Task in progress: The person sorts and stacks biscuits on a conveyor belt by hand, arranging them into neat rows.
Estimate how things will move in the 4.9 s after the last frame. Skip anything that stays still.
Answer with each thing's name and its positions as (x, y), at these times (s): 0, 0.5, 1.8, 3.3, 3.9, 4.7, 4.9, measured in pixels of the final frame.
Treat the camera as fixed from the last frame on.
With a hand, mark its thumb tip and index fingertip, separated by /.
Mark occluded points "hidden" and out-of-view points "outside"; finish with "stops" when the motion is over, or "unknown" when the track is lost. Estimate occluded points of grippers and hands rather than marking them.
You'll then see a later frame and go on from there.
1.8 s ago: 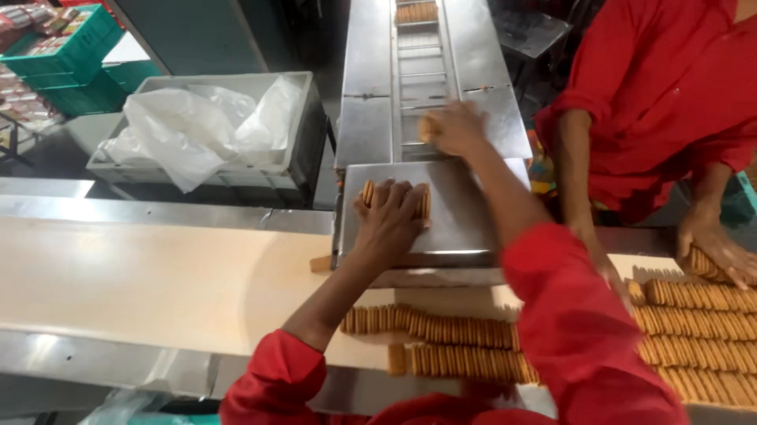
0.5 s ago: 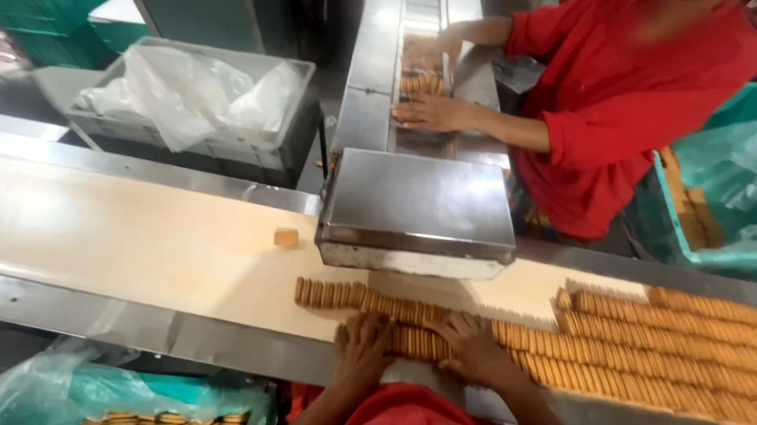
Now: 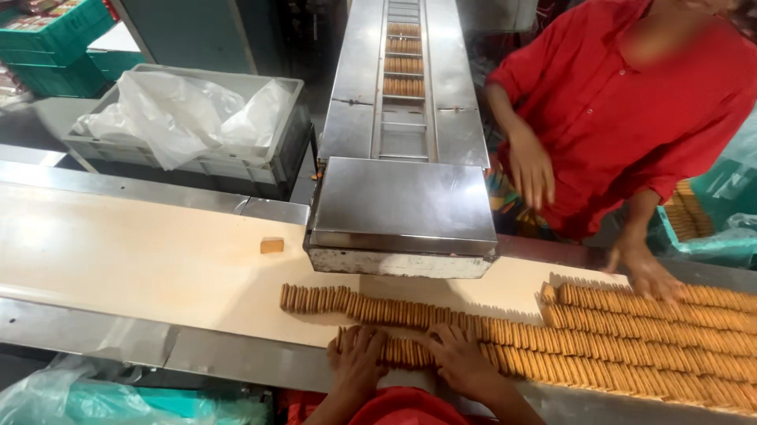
row of biscuits: (400, 351) (398, 263) (399, 110) hidden hidden hidden hidden
row of biscuits: (337, 301) (337, 301) (337, 301) (376, 207) (386, 148) (384, 102) hidden
single rectangular biscuit: (272, 246) (272, 246) (272, 246) (272, 246) (272, 246) (234, 220) (218, 230)
left hand: (387, 373)/(384, 330) (385, 282)/(386, 248) (405, 206)/(416, 179) (380, 232)/(377, 193) (404, 176)/(405, 147) (237, 211)/(245, 204) (227, 227)/(227, 225)
right hand: (443, 369)/(415, 335) (438, 288)/(424, 251) (423, 119)/(418, 113) (387, 235)/(391, 187) (415, 123)/(411, 107) (413, 188)/(403, 188) (398, 218)/(391, 217)

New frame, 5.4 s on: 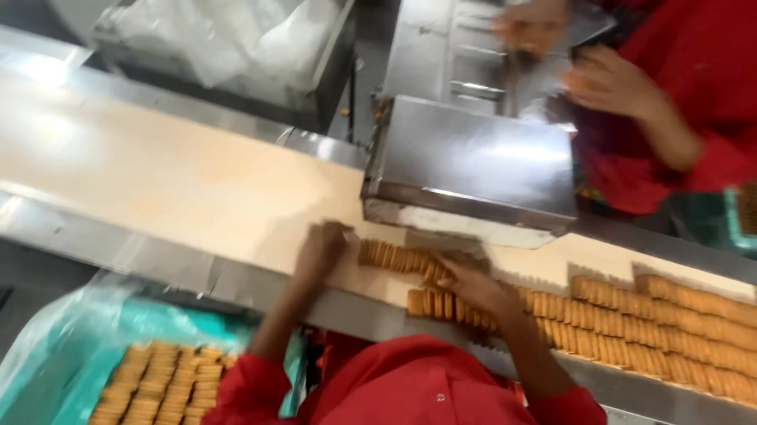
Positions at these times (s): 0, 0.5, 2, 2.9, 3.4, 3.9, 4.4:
row of biscuits: (400, 259) (405, 257) (494, 88) (504, 41) hidden hidden hidden
row of biscuits: (452, 308) (452, 308) (452, 308) (452, 308) (452, 308) (473, 340) (483, 340)
left hand: (343, 239)/(346, 228) (393, 275)/(394, 239) (499, 117)/(513, 88) (476, 78)/(491, 65) (452, 145)/(451, 111) (454, 343)/(452, 308) (458, 362)/(462, 323)
right hand: (435, 288)/(435, 247) (416, 273)/(407, 236) (530, 55)/(546, 15) (498, 77)/(502, 39) (498, 132)/(489, 121) (487, 306)/(488, 285) (525, 361)/(508, 321)

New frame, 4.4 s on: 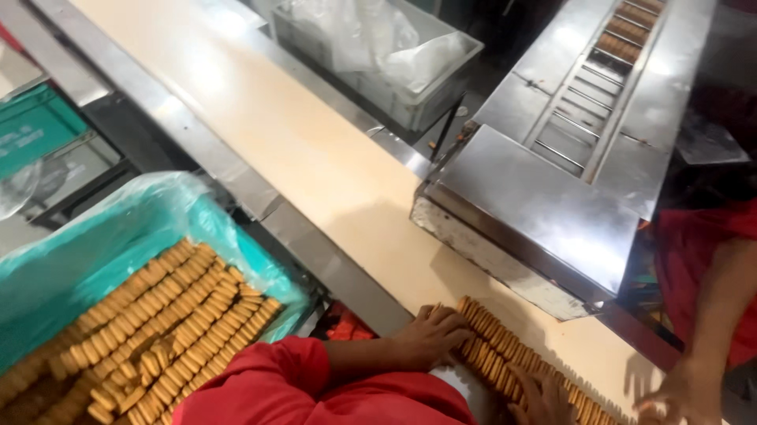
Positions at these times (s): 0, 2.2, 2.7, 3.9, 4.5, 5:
small stack of biscuits: hidden (423, 236) (408, 260) (601, 132) (615, 128) (620, 136)
left hand: (452, 369)/(472, 334) (451, 279)/(471, 248) (427, 296)/(440, 269) (603, 149)/(628, 132) (605, 126)/(626, 125) (613, 123)/(628, 126)
right hand: (514, 414)/(514, 366) (478, 299)/(470, 283) (444, 324)/(447, 301) (602, 221)/(605, 203) (680, 232)/(716, 187) (663, 226)/(712, 192)

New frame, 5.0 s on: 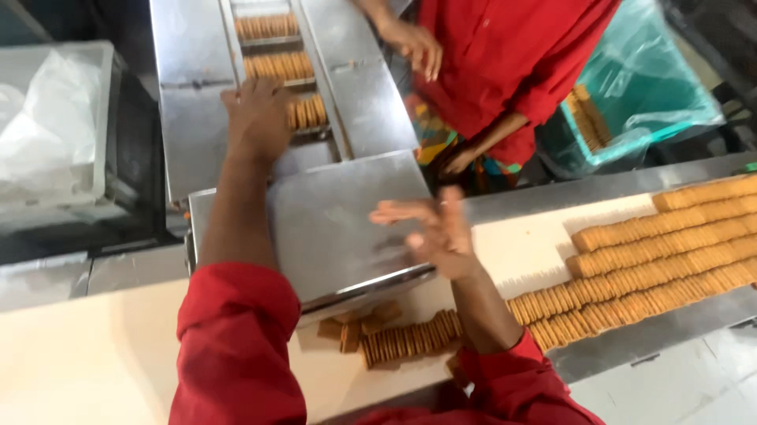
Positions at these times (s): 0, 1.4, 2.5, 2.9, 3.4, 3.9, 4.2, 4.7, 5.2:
small stack of biscuits: (296, 114) (290, 112) (303, 116) (298, 118) (297, 118) (292, 130) stops
left hand: (279, 107)/(293, 99) (274, 108)/(289, 102) (286, 115)/(290, 106) (280, 118)/(287, 108) (274, 113)/(290, 103) (277, 106)/(284, 95) (270, 97)/(273, 84) (274, 96)/(278, 97) (277, 106)/(281, 96)
right hand: (400, 227)/(402, 182) (370, 235)/(346, 213) (375, 246)/(353, 222) (372, 243)/(350, 221) (377, 242)/(353, 223) (375, 240)/(352, 222) (376, 240)/(353, 221) (433, 228)/(398, 231) (362, 231)/(360, 253)

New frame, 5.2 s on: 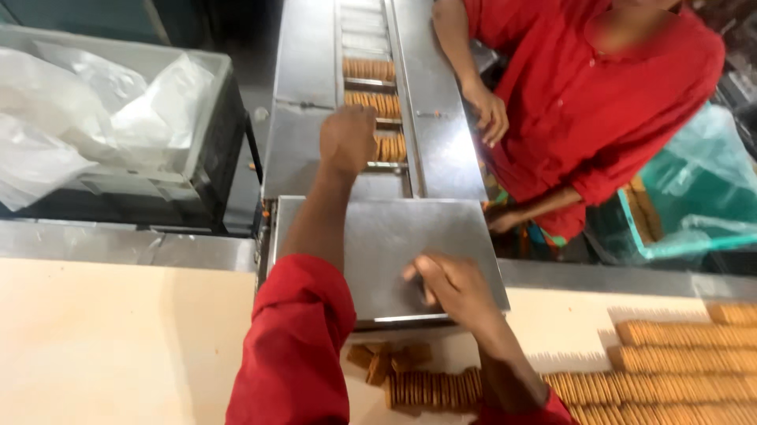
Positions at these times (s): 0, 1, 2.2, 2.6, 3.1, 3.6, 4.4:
long row of biscuits: (444, 388) (433, 400) (412, 382) (439, 385) (443, 380) (426, 380) (360, 259)
left hand: (363, 132)/(368, 124) (385, 410)/(382, 374) (388, 415)/(383, 373) (395, 416)/(393, 375) (399, 407)/(399, 367) (401, 417)/(395, 372) (363, 297)/(360, 255)
right hand: (422, 260)/(412, 282) (422, 348)/(412, 329) (428, 419)/(421, 358) (483, 421)/(464, 362) (511, 406)/(491, 359) (465, 402)/(449, 359) (398, 297)/(399, 251)

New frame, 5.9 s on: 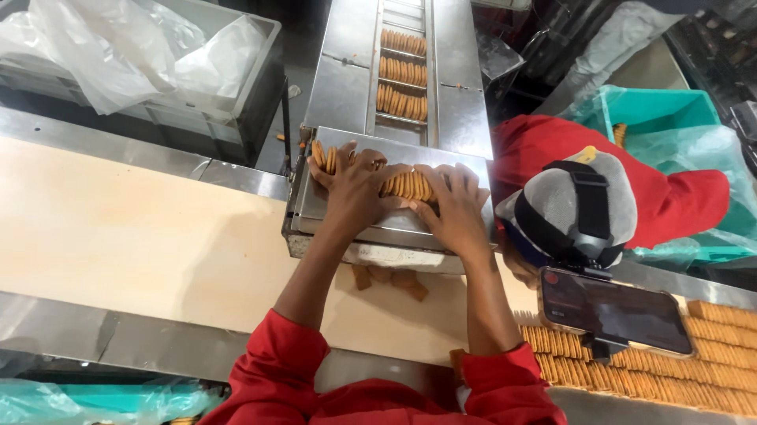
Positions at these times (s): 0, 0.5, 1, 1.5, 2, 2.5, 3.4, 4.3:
long row of biscuits: (388, 179) (388, 180) (362, 170) (374, 169) (418, 173) (400, 184) hidden hidden
left hand: (411, 209)/(404, 172) (408, 208)/(401, 171) (406, 203)/(398, 164) (414, 202)/(407, 163) (412, 194)/(414, 154) (405, 206)/(398, 152) unknown
right hand: (412, 207)/(420, 168) (415, 206)/(419, 169) (407, 140)/(411, 118) (421, 162)/(416, 139) (411, 203)/(419, 156) (403, 210)/(403, 167) unknown

